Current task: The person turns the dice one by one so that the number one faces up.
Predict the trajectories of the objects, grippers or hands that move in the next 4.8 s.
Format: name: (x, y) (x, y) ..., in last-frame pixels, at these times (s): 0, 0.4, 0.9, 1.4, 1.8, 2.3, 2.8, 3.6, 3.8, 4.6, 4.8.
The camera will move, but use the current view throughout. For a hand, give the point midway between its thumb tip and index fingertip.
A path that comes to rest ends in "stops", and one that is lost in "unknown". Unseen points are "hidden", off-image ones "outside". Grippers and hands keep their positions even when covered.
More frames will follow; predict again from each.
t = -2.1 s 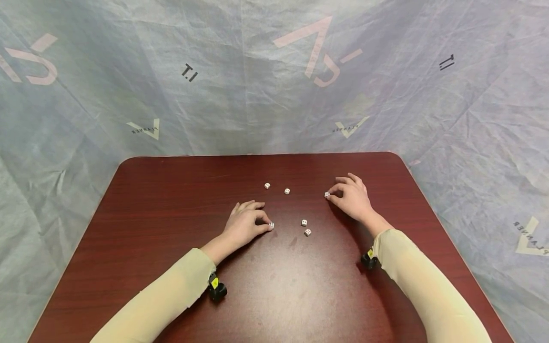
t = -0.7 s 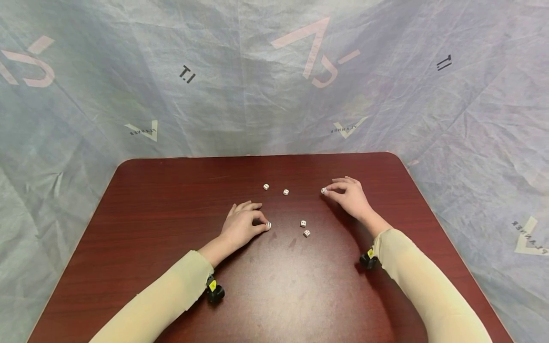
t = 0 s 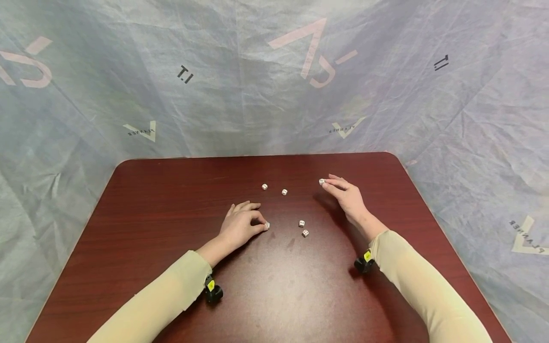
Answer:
small white die: (322, 182) (316, 192) (313, 197) (314, 199) stops
right hand: (324, 184) (320, 194) (317, 199) stops

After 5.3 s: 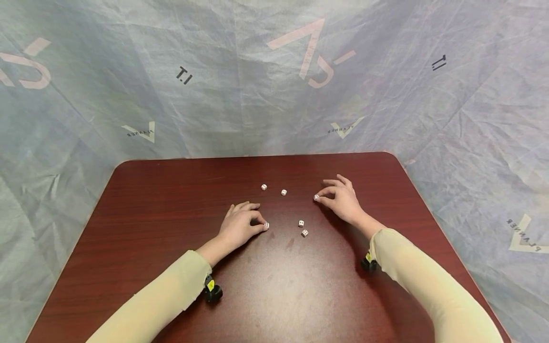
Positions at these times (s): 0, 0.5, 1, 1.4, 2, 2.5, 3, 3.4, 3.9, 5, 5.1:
small white die: (317, 197) (319, 185) (319, 182) (315, 194) (314, 200) stops
right hand: (319, 199) (321, 186) (323, 183) (318, 196) (317, 202) stops

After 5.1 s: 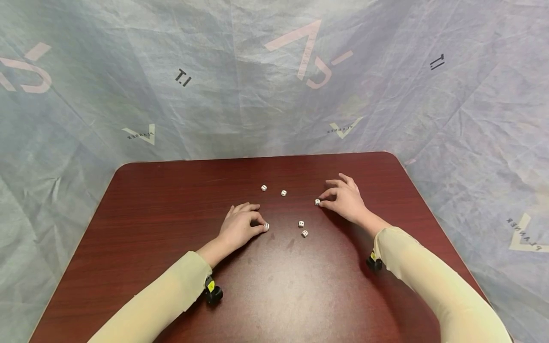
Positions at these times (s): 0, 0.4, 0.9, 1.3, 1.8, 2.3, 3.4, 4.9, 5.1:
small white die: (317, 202) (318, 203) (317, 202) (317, 202) (316, 199) (314, 191) (313, 203) stops
right hand: (321, 203) (320, 203) (320, 203) (319, 203) (318, 201) (317, 192) (317, 206) stops

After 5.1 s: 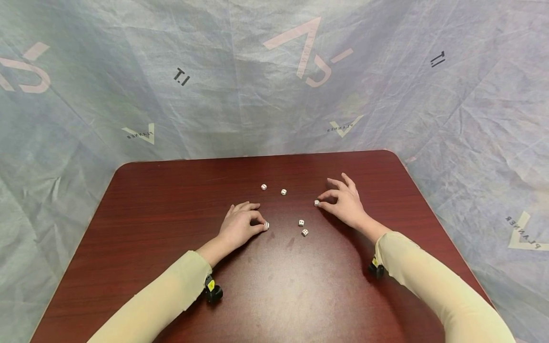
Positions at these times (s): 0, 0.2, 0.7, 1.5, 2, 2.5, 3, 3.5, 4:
small white die: (317, 203) (317, 203) (316, 203) (316, 202) (316, 189) (316, 186) (314, 198) stops
right hand: (320, 204) (319, 204) (319, 204) (318, 203) (319, 191) (319, 187) (318, 199) stops

